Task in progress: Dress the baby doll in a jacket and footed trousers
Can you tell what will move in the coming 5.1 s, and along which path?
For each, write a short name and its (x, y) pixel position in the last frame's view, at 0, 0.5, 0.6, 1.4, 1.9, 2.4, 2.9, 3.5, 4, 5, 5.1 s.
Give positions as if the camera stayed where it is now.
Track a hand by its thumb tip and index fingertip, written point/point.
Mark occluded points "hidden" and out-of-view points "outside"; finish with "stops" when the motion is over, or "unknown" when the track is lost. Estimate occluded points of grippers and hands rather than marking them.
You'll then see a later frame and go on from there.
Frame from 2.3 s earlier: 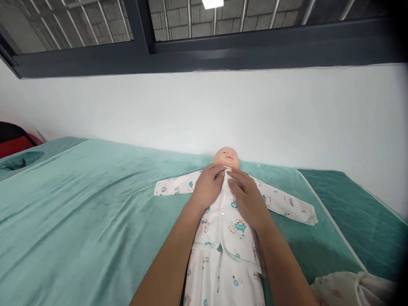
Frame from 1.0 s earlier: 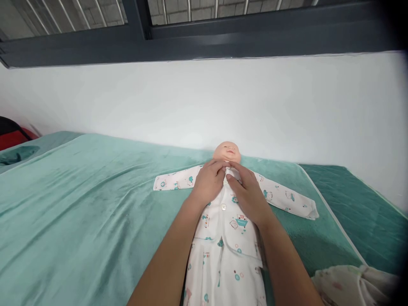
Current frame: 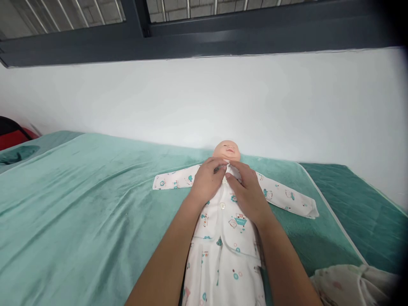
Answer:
white baby jacket with teal print: (224, 206) (225, 205) (225, 206) (223, 207) (223, 207) (226, 208) (225, 208) (224, 209) (224, 210) (223, 207) (211, 206)
left hand: (224, 167)/(232, 164) (227, 168)/(234, 169) (227, 170)/(231, 174) (224, 181)/(230, 182) (227, 184)/(230, 184) (229, 185)/(234, 188) (225, 207)/(225, 207) (223, 210)/(223, 213) (222, 210)/(223, 212) (225, 203)/(220, 203) (214, 186)/(209, 187)
right hand: (230, 174)/(226, 164) (235, 173)/(234, 166) (237, 174)/(235, 172) (237, 188)/(229, 185) (235, 190)/(229, 187) (241, 187)/(239, 187) (231, 200)/(230, 206) (229, 206)/(226, 209) (227, 208)/(225, 210) (227, 202)/(228, 206) (241, 192)/(238, 193)

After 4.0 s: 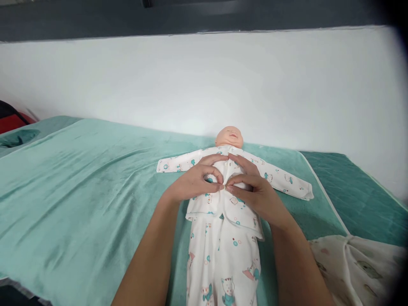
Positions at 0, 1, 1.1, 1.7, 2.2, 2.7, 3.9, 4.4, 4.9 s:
white baby jacket with teal print: (226, 187) (225, 185) (213, 184) (246, 164) (264, 188) (264, 195) (189, 184) (189, 188) (193, 187)
left hand: (224, 187)/(225, 189) (227, 180)/(222, 181) (217, 166)/(212, 167) (209, 157)/(205, 159) (184, 158)/(184, 158) (198, 164)/(210, 151) (185, 155)/(187, 150) (181, 155)/(187, 148) (177, 163)/(188, 154)
right hand: (228, 186)/(227, 188) (229, 180)/(230, 184) (243, 171)/(239, 172) (244, 164)/(248, 162) (273, 167)/(275, 169) (253, 174)/(243, 156) (197, 162)/(195, 162) (199, 162)/(188, 156) (212, 153)/(205, 151)

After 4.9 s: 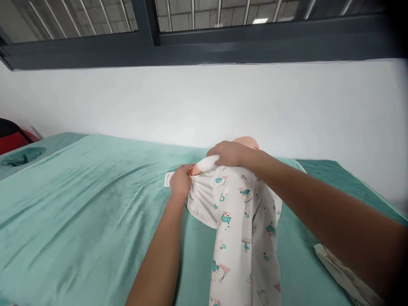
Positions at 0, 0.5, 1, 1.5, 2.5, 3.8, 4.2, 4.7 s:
baby doll: (240, 180) (236, 183) (230, 180) (235, 178) (225, 176) (215, 174) stops
white baby jacket with teal print: (201, 198) (199, 203) (266, 200) (269, 199) (269, 203) (267, 200) (267, 201) (280, 204)
left hand: (186, 176)/(195, 166) (196, 172)/(196, 163) (191, 172)/(189, 167) (240, 168)/(244, 165) (261, 181)/(262, 180) (254, 172)/(257, 168) (252, 168)/(256, 166) (260, 176)/(263, 170)
right hand: (219, 165)/(212, 163) (208, 168)/(203, 167) (256, 170)/(252, 163) (270, 177)/(267, 169) (269, 173)/(269, 174) (281, 175)/(277, 175) (280, 176)/(277, 176) (300, 176)/(296, 164)

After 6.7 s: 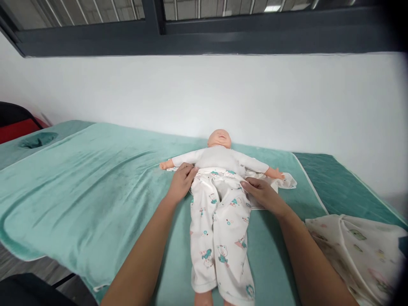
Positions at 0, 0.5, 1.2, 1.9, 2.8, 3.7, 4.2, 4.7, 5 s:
white baby trousers with teal print: (220, 227) (220, 229) (223, 223) (221, 238) (225, 264) hidden hidden outside (137, 225)
left hand: (198, 168)/(196, 177) (202, 186)/(197, 186) (204, 206)/(198, 209) (207, 243)/(202, 248) outside/(214, 260) unknown
right hand: (242, 185)/(249, 192) (237, 190)/(247, 196) (242, 190)/(240, 192) (233, 234)/(239, 228) outside/(244, 276) unknown

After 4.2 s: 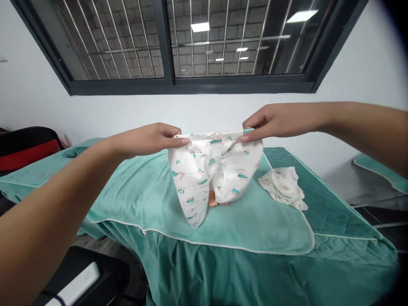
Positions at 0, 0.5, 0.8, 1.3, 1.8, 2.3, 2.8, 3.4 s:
baby doll: (213, 200) (213, 200) (213, 200) (210, 155) (180, 145) (160, 151) (163, 151) (163, 151)
white baby jacket with teal print: (238, 163) (238, 163) (238, 163) (238, 163) (238, 163) (238, 163) (222, 166) (238, 157)
white baby trousers with teal print: (212, 167) (205, 173) (178, 170) (180, 174) (180, 174) (180, 174) (177, 178) (218, 163)
left hand: (185, 142)/(177, 144) (207, 170)/(206, 166) (180, 149)/(178, 147) (209, 158)/(209, 160) (177, 143)/(182, 148) (155, 151)/(158, 157) (184, 162)/(180, 165) (222, 155)/(221, 143)
right hand: (245, 107)/(252, 125) (211, 131)/(212, 140) (212, 148)/(212, 148) (213, 142)/(221, 139) (188, 135)/(192, 136) (167, 141)/(169, 139) (213, 156)/(217, 156) (225, 147)/(220, 150)

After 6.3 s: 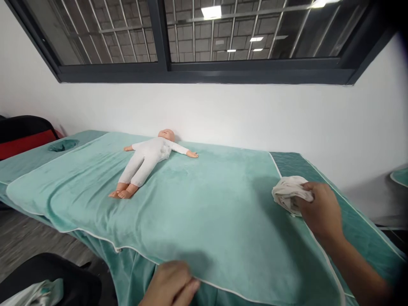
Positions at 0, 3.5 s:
cream patterned baby garment: (292, 194) (262, 190)
right hand: (299, 194)/(300, 190) (314, 172)/(304, 175)

